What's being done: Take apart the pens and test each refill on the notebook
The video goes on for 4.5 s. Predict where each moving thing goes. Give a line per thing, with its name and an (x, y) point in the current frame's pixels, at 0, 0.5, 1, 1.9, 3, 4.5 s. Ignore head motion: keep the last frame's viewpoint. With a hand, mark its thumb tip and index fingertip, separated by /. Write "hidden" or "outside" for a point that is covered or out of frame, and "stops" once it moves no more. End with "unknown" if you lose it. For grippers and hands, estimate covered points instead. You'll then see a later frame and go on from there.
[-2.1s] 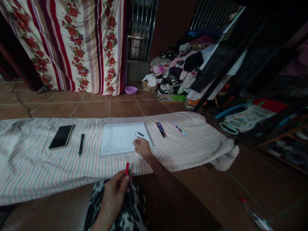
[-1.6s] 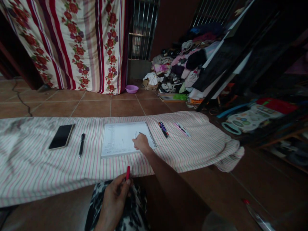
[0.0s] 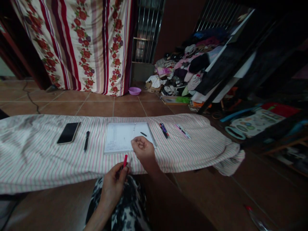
thin white pen refill: (133, 133) (135, 138) (133, 142) (133, 147) (134, 147) (135, 150)
left hand: (128, 166)/(128, 164) (128, 172)/(129, 166) (127, 171)/(128, 165) (128, 167)/(128, 159) (129, 164)/(130, 156) (126, 166)/(129, 157)
right hand: (132, 141)/(133, 144) (133, 148)/(134, 150) (130, 153)/(131, 154) (130, 156)/(130, 157) (132, 155)/(131, 151) (135, 151)/(132, 153)

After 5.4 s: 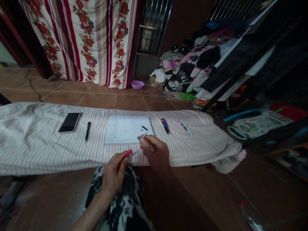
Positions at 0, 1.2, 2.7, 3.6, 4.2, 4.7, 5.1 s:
pink and black pen barrel: (127, 155) (127, 155) (127, 156) (128, 155) (127, 155) (122, 149) (122, 135)
thin white pen refill: (141, 139) (137, 143) (138, 143) (139, 143) (139, 143) (142, 132) (129, 125)
left hand: (127, 158)/(130, 151) (127, 158)/(131, 151) (128, 160)/(131, 151) (128, 158)/(130, 153) (127, 158)/(129, 153) (122, 152)/(124, 148) (120, 137)/(121, 135)
right hand: (141, 139)/(138, 140) (136, 145)/(132, 150) (137, 146)/(133, 149) (138, 144)/(134, 148) (138, 145)/(134, 148) (144, 130)/(141, 132) (131, 123)/(130, 123)

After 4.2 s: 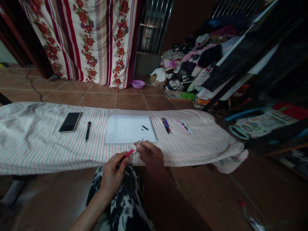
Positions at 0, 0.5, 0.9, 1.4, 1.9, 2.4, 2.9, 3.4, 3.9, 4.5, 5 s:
pink and black pen barrel: (127, 155) (123, 148) (122, 133) (127, 134) (132, 134) (131, 133) (130, 136) (130, 136) (129, 136) (128, 133) (127, 131)
thin white pen refill: (139, 143) (142, 132) (129, 125) (129, 127) (129, 127) (131, 127) (132, 127) (133, 126) (133, 126) (134, 126) (136, 126)
left hand: (126, 158)/(129, 153) (122, 152)/(124, 148) (120, 137)/(121, 135) (122, 138)/(125, 135) (124, 138)/(128, 134) (124, 137)/(128, 134) (124, 140)/(127, 138) (125, 141)/(128, 139) (124, 141)/(126, 139) (124, 137)/(125, 136) (123, 135)/(123, 131)
right hand: (138, 145)/(134, 148) (144, 130)/(141, 131) (131, 122)/(130, 123) (131, 126)/(130, 126) (131, 126)/(131, 125) (133, 125)/(133, 125) (134, 125)/(135, 125) (134, 125)/(135, 125) (135, 124)/(135, 124) (137, 123)/(137, 123) (138, 123)/(139, 123)

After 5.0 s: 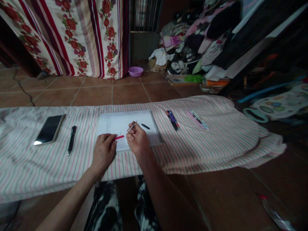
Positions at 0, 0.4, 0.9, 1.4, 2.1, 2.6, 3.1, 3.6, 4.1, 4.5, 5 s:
thin white pen refill: (131, 127) (130, 128) (127, 129) (123, 130) (130, 126) (127, 129) (125, 130) stops
left hand: (115, 141)/(117, 135) (118, 142)/(117, 134) (127, 142)/(129, 139) (127, 142)/(127, 143) (121, 142)/(120, 142) (119, 142)/(118, 142) (119, 142)/(119, 142) (120, 142)/(118, 141) (117, 143)/(116, 140) stops
right hand: (134, 122)/(134, 123) (133, 123)/(133, 123) (131, 122)/(131, 124) (127, 124)/(126, 125) (133, 122)/(130, 124) (129, 125)/(126, 126) (127, 126)/(124, 128) (125, 128)/(124, 127) (121, 132)/(121, 131) (120, 134)/(119, 133) (120, 135)/(120, 136)

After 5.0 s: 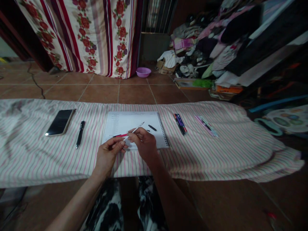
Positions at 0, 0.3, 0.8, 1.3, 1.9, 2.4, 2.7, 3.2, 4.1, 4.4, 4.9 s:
thin white pen refill: (134, 131) (134, 130) (136, 131) (136, 131) (138, 131) (138, 131) (138, 131) (139, 131) (139, 133) stops
right hand: (129, 134)/(129, 135) (128, 134)/(130, 136) (128, 134)/(132, 137) (128, 134)/(133, 137) (130, 133)/(134, 134) (132, 134)/(132, 136) (132, 134)/(132, 136) (130, 134)/(136, 138) stops

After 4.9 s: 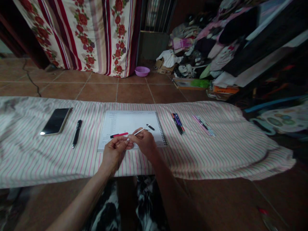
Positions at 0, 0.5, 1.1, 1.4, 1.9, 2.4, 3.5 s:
left hand: (130, 141)/(127, 139) (130, 142)/(128, 140) (130, 141)/(128, 140) (130, 141)/(128, 140) (130, 140)/(128, 139) (129, 141)/(128, 139) (122, 136)/(124, 136)

